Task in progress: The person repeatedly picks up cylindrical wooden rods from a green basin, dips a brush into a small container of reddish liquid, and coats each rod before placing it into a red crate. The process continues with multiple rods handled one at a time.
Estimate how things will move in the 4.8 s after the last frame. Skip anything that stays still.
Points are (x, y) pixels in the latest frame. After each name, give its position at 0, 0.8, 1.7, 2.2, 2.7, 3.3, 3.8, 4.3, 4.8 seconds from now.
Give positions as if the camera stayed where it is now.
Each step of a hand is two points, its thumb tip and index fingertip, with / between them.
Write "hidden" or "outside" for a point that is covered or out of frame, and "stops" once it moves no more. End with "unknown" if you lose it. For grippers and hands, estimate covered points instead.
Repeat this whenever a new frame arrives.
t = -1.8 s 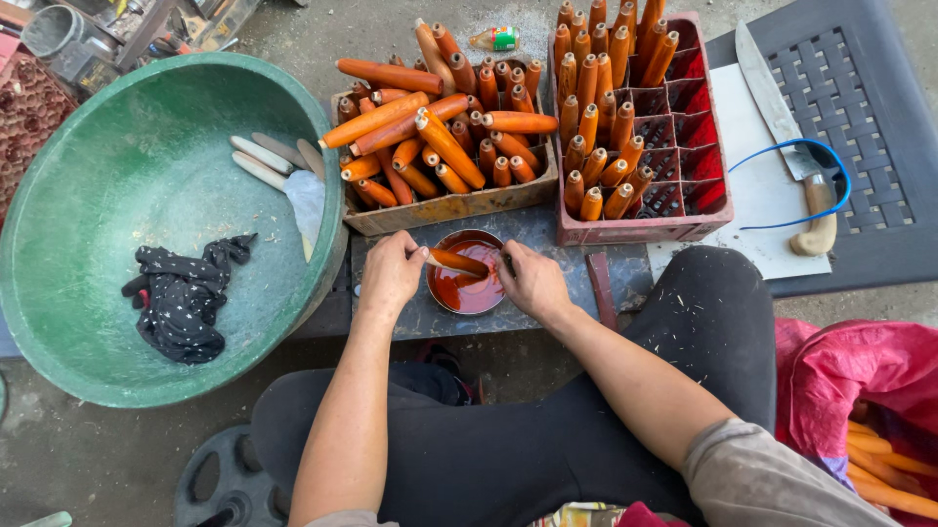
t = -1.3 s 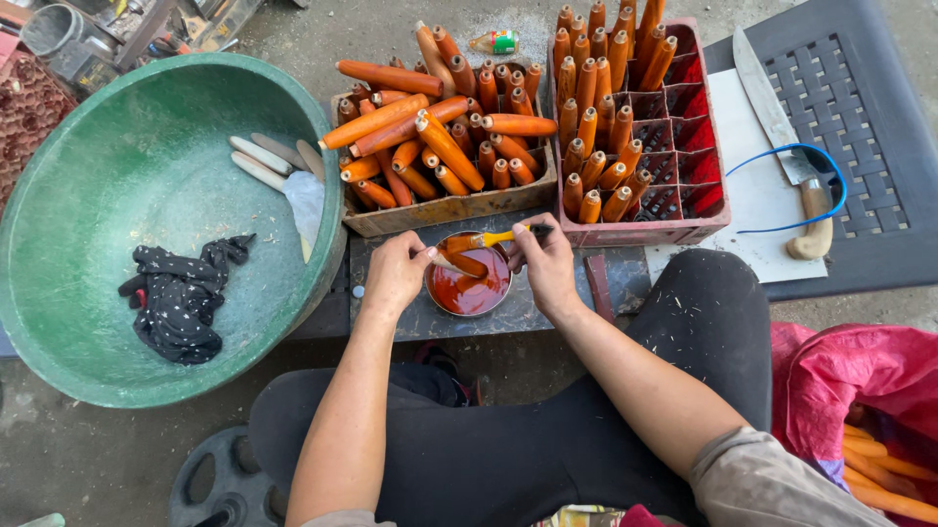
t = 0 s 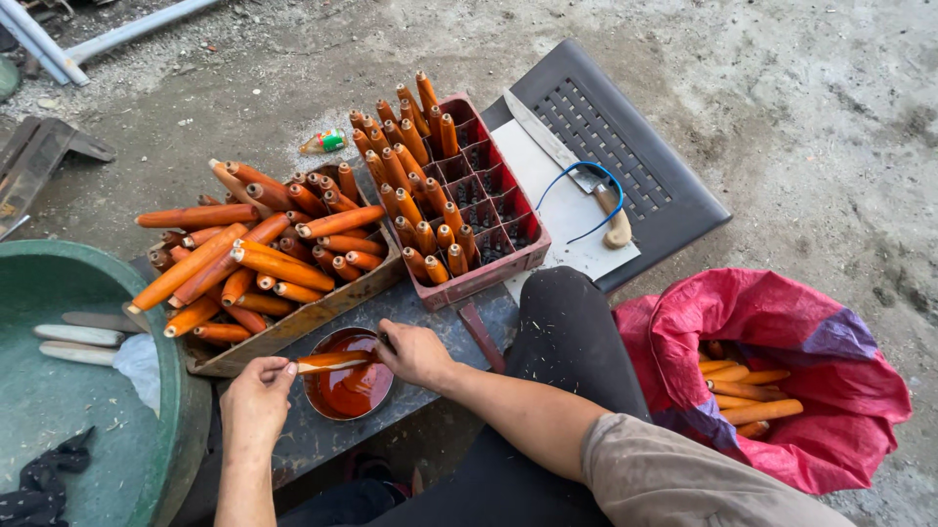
yellow-handled paintbrush: (380, 341) (362, 332) (376, 342) (377, 346) (369, 337) (382, 358) (381, 354) (378, 342) (376, 354)
tapered wooden rod: (333, 362) (337, 362) (332, 361) (335, 361) (334, 360) (306, 346) (438, 149) (452, 155) (447, 170)
left hand: (294, 366)/(285, 364) (293, 367)/(288, 364) (293, 364)/(285, 366) (292, 368)/(283, 372) (291, 367)/(284, 368) (287, 341)/(274, 336) (419, 126)/(409, 120) (437, 132)/(425, 115) (128, 369)/(125, 368)
right hand: (376, 344)/(385, 333) (384, 312)/(386, 314) (384, 326)/(390, 326) (371, 339)/(381, 335) (384, 320)/(388, 322) (386, 349)/(396, 343) (381, 361)/(403, 340) (375, 353)/(393, 331) (396, 357)/(410, 329)

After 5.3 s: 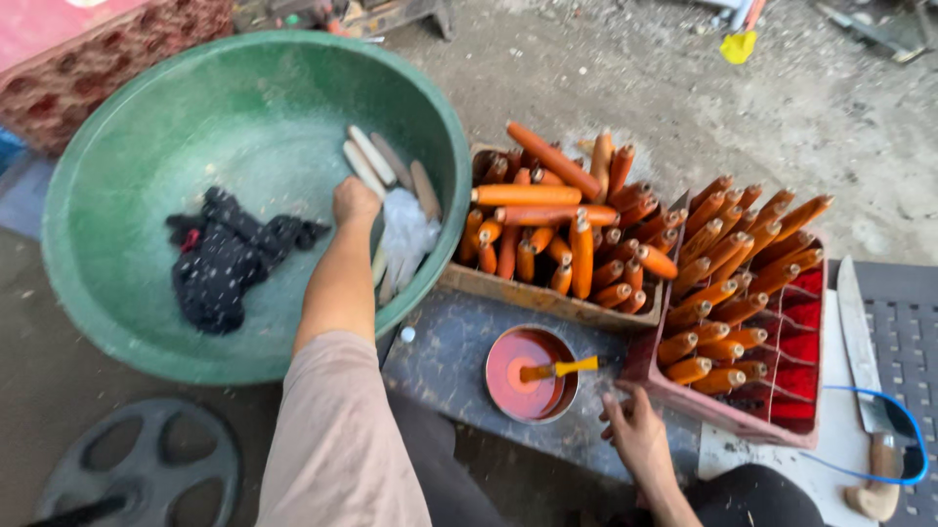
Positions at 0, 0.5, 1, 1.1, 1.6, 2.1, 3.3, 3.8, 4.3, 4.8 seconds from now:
yellow-handled paintbrush: (567, 367) (567, 367) (567, 367) (567, 367) (577, 361) (604, 367) (592, 350) (597, 372) (596, 353) (598, 376)
tapered wooden rod: (362, 168) (351, 131) (505, 325) (530, 341) (539, 362) (557, 352) (575, 360) (575, 365) stops
left hand: (372, 184)/(362, 185) (365, 158)/(369, 151) (489, 344)/(492, 314) (503, 354)/(511, 340) (530, 351)/(530, 334) (537, 330)/(534, 318) (542, 341)/(539, 333) (543, 344)/(543, 333) (543, 343)/(543, 331) (538, 340)/(526, 335)
right hand: (602, 396)/(612, 383) (615, 379)/(626, 367) (616, 369)/(652, 350) (610, 363)/(642, 350) (609, 354)/(609, 353) (637, 364)/(637, 364) (642, 360)/(634, 359) (620, 372)/(624, 373) (646, 361)/(639, 362) (615, 373)/(622, 374)

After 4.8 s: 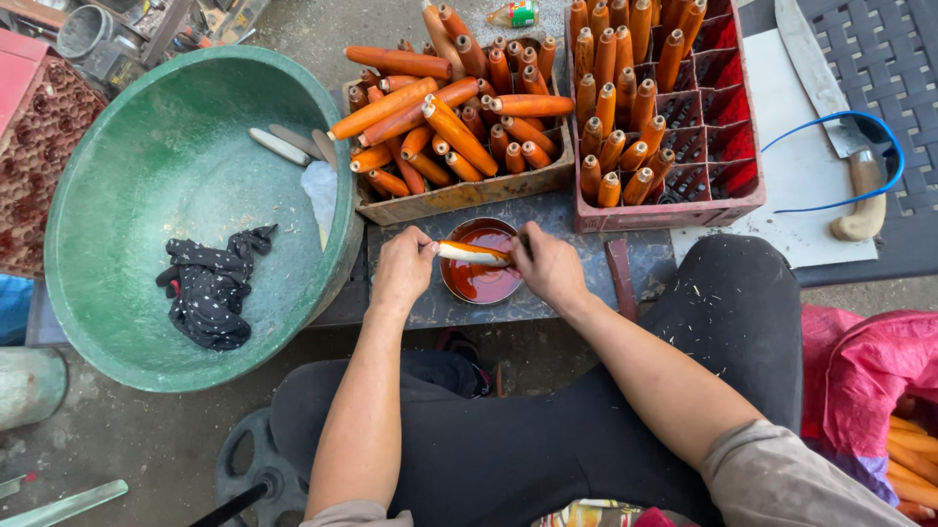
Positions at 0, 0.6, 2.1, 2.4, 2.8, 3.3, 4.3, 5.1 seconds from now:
yellow-handled paintbrush: (517, 250) (501, 230) (503, 256) (507, 261) (503, 238) (504, 239) (502, 249) (508, 239)
tapered wooden rod: (473, 253) (474, 255) (466, 259) (452, 258) (462, 258) (460, 262) (459, 248) (462, 250)
right hand: (514, 240)/(524, 238) (533, 217)/(532, 218) (508, 245)/(518, 242) (507, 250)/(518, 246) (525, 221)/(530, 224) (535, 219)/(535, 222) (502, 245)/(512, 242) (527, 221)/(532, 221)

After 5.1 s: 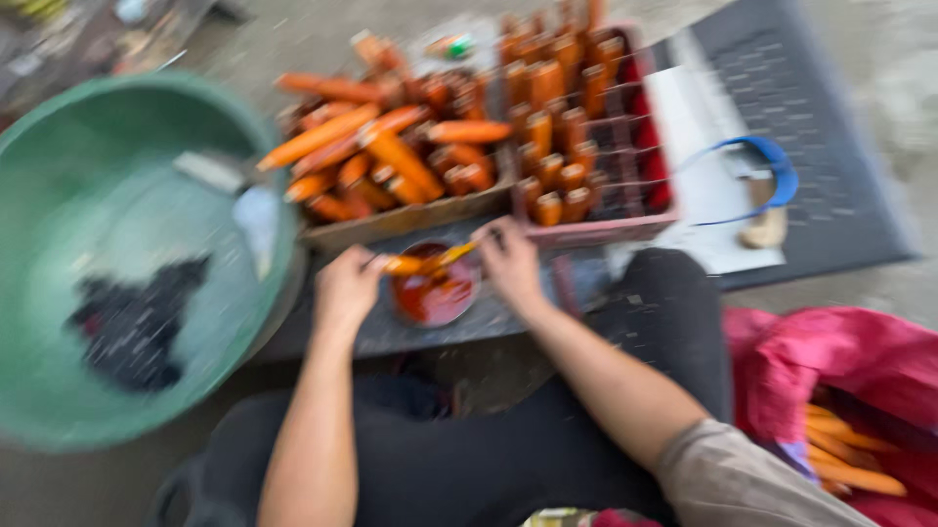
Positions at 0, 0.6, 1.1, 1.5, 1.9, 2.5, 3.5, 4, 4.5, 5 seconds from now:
yellow-handled paintbrush: (457, 252) (450, 247) (455, 258) (461, 260) (447, 241) (447, 245) (443, 241) (455, 246) (469, 284) (488, 283)
tapered wooden rod: (412, 265) (414, 264) (412, 263) (414, 264) (416, 265) (416, 264) (419, 269) (415, 265) (405, 257) (613, 94)
left hand: (380, 258)/(368, 262) (381, 256)/(369, 261) (379, 254)/(369, 259) (375, 256)/(366, 260) (381, 257)/(372, 260) (380, 258)/(371, 261) (382, 259)/(375, 254) (380, 260)/(377, 250) (374, 244)/(366, 235) (604, 54)/(598, 42)
right hand: (475, 234)/(479, 233) (479, 229)/(479, 231) (470, 242)/(475, 242) (458, 252)/(467, 248) (469, 229)/(470, 230) (473, 232)/(473, 234) (471, 225)/(471, 226) (475, 231)/(475, 234) (477, 272)/(493, 267) (490, 296)/(501, 273)

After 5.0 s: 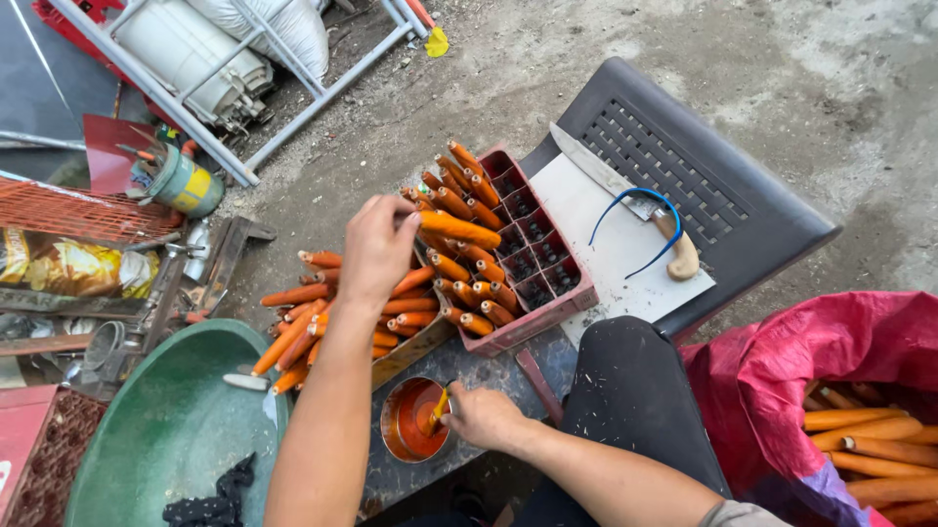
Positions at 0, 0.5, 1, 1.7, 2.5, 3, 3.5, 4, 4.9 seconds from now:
yellow-handled paintbrush: (440, 405) (438, 394) (436, 400) (409, 424) (407, 411) (428, 404) (427, 404) (435, 396) (413, 396)
tapered wooden rod: (459, 228) (497, 201) (505, 207) stops
tapered wooden rod: (269, 441) (269, 441) (269, 441) (269, 441) (222, 433) (257, 460) (353, 434) (354, 430) (365, 426)
crumpled translucent plastic bag: hidden hidden hidden (282, 399) (196, 437) stops
left hand: (415, 218)/(409, 211) (485, 185)/(480, 182) (469, 230)/(461, 209) (287, 412)/(274, 394) (257, 429)/(239, 436) (278, 450)/(280, 435) (363, 415)/(358, 410) (352, 420)/(352, 413) (360, 422)/(360, 418)
right hand: (442, 418)/(453, 391) (434, 411)/(442, 388) (439, 408)/(442, 379) (430, 401)/(437, 398) (432, 387)/(438, 382) (436, 388)/(444, 376) (424, 398)/(430, 391) (428, 387)/(436, 382) (425, 374)/(429, 377)

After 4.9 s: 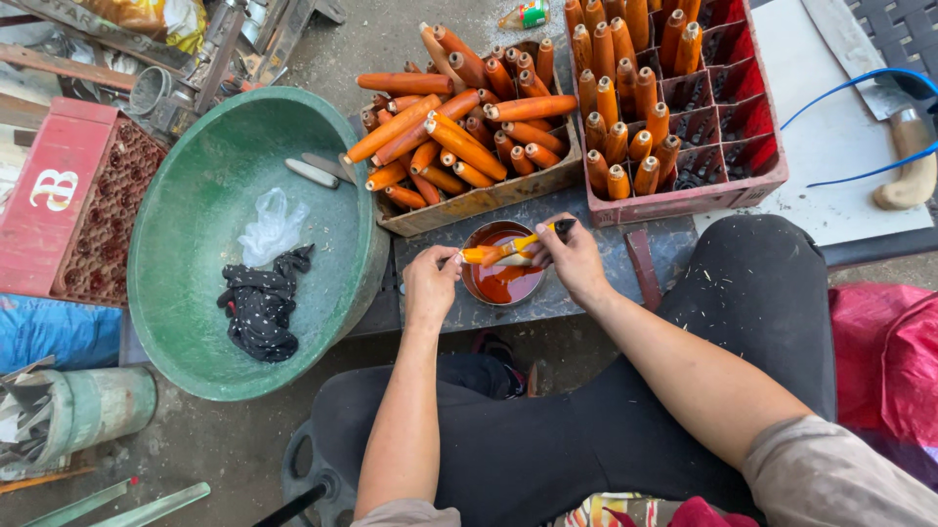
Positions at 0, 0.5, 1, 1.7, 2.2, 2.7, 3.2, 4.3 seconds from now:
right hand: (540, 225)/(540, 231) (532, 230)/(541, 229) (532, 227)/(533, 231) (535, 222)/(539, 227) (540, 219)/(540, 223) (538, 227)/(545, 231) (526, 243)/(537, 240) (533, 222)/(533, 226)

